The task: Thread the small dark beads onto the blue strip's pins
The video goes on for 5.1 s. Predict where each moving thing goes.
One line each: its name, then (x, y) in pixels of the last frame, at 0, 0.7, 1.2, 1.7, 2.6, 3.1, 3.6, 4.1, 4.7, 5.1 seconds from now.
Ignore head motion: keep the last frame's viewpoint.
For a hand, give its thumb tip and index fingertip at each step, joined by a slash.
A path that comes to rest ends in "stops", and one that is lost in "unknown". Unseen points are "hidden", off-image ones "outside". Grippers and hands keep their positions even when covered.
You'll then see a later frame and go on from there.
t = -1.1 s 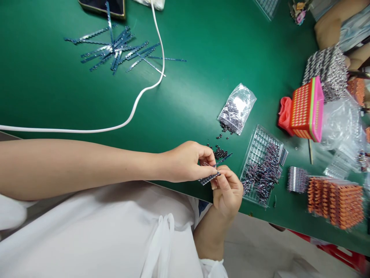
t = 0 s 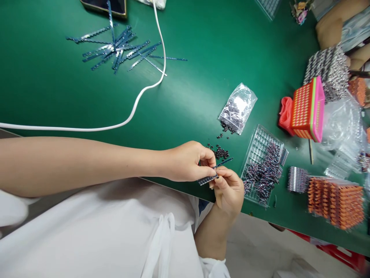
blue strip with metal pins: (212, 174) (211, 175) (210, 176) (216, 168) (218, 164) (216, 153) (217, 154) (217, 155) (217, 156) (220, 163)
left hand: (215, 174)/(210, 176) (213, 176)/(207, 178) (213, 176)/(207, 178) (215, 172)/(217, 167) (218, 165)/(213, 167) (219, 154)/(214, 156) (219, 154)/(214, 157) (217, 155)/(214, 158) (218, 156)/(214, 158) (219, 164)/(218, 165)
right hand: (217, 177)/(217, 174) (215, 177)/(215, 176) (214, 177)/(215, 176) (222, 171)/(221, 171) (258, 189)/(257, 186) (240, 179)/(242, 173) (220, 166)/(219, 159) (221, 169)/(219, 162) (217, 165)/(216, 160) (224, 168)/(221, 169)

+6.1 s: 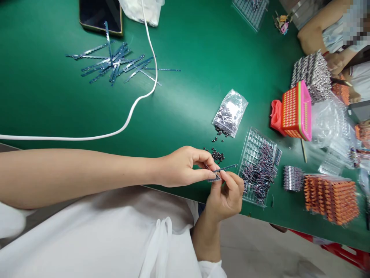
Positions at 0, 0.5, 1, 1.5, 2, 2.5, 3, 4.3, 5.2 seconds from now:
left hand: (216, 177)/(217, 176) (215, 178)/(215, 178) (214, 177)/(215, 176) (214, 173)/(212, 175) (215, 173)/(211, 173) (214, 173)/(212, 173) (214, 174)/(211, 174) (212, 174)/(210, 175) (212, 175)/(208, 177)
right hand: (217, 176)/(221, 173) (218, 175)/(221, 174) (216, 176)/(218, 174) (217, 178)/(218, 176) (218, 178)/(217, 177) stops

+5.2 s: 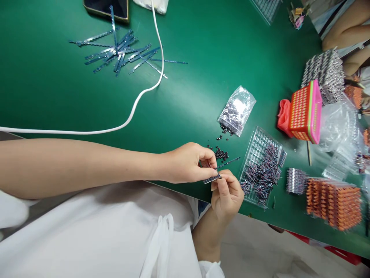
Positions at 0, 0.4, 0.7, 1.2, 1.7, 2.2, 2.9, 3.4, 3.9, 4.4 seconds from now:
blue strip with metal pins: (216, 174) (216, 174) (216, 175) (214, 178) (212, 179) (211, 179) (216, 175) (214, 186) (218, 151) (217, 151)
left hand: (216, 174)/(212, 176) (214, 175)/(212, 177) (218, 175)/(213, 177) (216, 178)/(210, 182) (213, 178)/(208, 184) (214, 177)/(207, 183) (215, 174)/(213, 177) (215, 183)/(212, 187) (220, 151)/(215, 151) (219, 150)/(215, 152)
right hand: (221, 178)/(218, 178) (220, 178)/(218, 179) (221, 179)/(219, 179) (217, 183)/(218, 179) (216, 182)/(216, 180) (214, 181)/(214, 179) (221, 180)/(217, 177) (229, 194)/(226, 191) (254, 187)/(258, 182) (219, 167)/(217, 159)

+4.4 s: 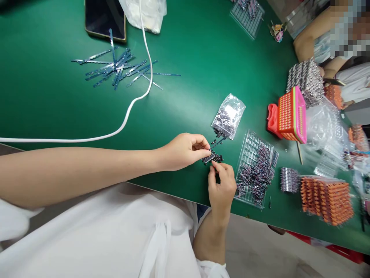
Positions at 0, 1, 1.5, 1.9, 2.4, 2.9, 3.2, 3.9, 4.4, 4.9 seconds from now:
blue strip with metal pins: (211, 154) (211, 158) (212, 171) (215, 175) (216, 176) (216, 178) (215, 175) stops
left hand: (212, 153)/(209, 155) (212, 156)/(209, 158) (213, 172)/(212, 172) (216, 177)/(214, 178) (216, 180)/(213, 178) (214, 181)/(213, 182) (216, 177)/(214, 177) (215, 176)/(212, 176) stops
right hand: (214, 169)/(212, 162) (211, 169)/(208, 165) (216, 174)/(214, 173) (217, 177)/(219, 175) (219, 176)/(222, 175) (219, 176)/(221, 176) (219, 179)/(220, 179) (218, 180)/(218, 182) stops

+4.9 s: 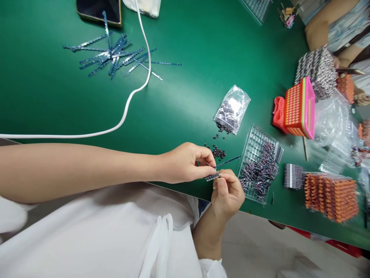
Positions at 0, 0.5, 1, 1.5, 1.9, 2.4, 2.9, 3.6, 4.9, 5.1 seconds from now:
blue strip with metal pins: (216, 172) (215, 172) (215, 173) (215, 173) (211, 173) (210, 174) (209, 172) (216, 170) (215, 156) (215, 156)
left hand: (215, 173)/(212, 173) (215, 174)/(212, 173) (215, 175)/(211, 174) (214, 172)/(211, 174) (212, 171)/(208, 174) (211, 173)/(205, 177) (210, 170)/(205, 173) (214, 168)/(211, 170) (215, 155)/(211, 156) (215, 155)/(211, 157)
right hand: (219, 177)/(219, 178) (220, 177)/(219, 178) (221, 177)/(219, 178) (218, 177)/(217, 177) (213, 177)/(212, 175) (212, 177)/(212, 176) (211, 175)/(211, 173) (218, 173)/(217, 172) (235, 175)/(236, 170) (224, 165)/(222, 162)

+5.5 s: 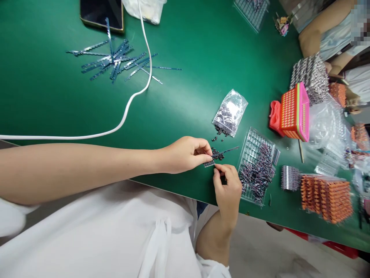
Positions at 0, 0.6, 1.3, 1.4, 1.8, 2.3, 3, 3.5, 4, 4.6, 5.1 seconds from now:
blue strip with metal pins: (212, 160) (212, 160) (213, 157) (213, 157) (213, 157) (213, 158) (213, 166) (218, 174) (218, 175) (216, 172) (217, 168)
left hand: (213, 159)/(210, 161) (213, 159)/(210, 160) (213, 156)/(210, 158) (212, 156)/(209, 158) (213, 157)/(210, 158) (213, 157)/(210, 158) (211, 165)/(211, 165) (214, 175)/(214, 177) (215, 176)/(214, 178) (215, 172)/(215, 173) (217, 169)/(215, 167)
right hand: (218, 170)/(215, 167) (224, 168)/(224, 154) (223, 177)/(215, 173) (223, 177)/(216, 172) (221, 176)/(215, 170) (215, 173)/(213, 166) (215, 171)/(213, 169) (220, 173)/(222, 175) (221, 173)/(223, 172) (218, 171)/(220, 172) (220, 175)/(220, 176)

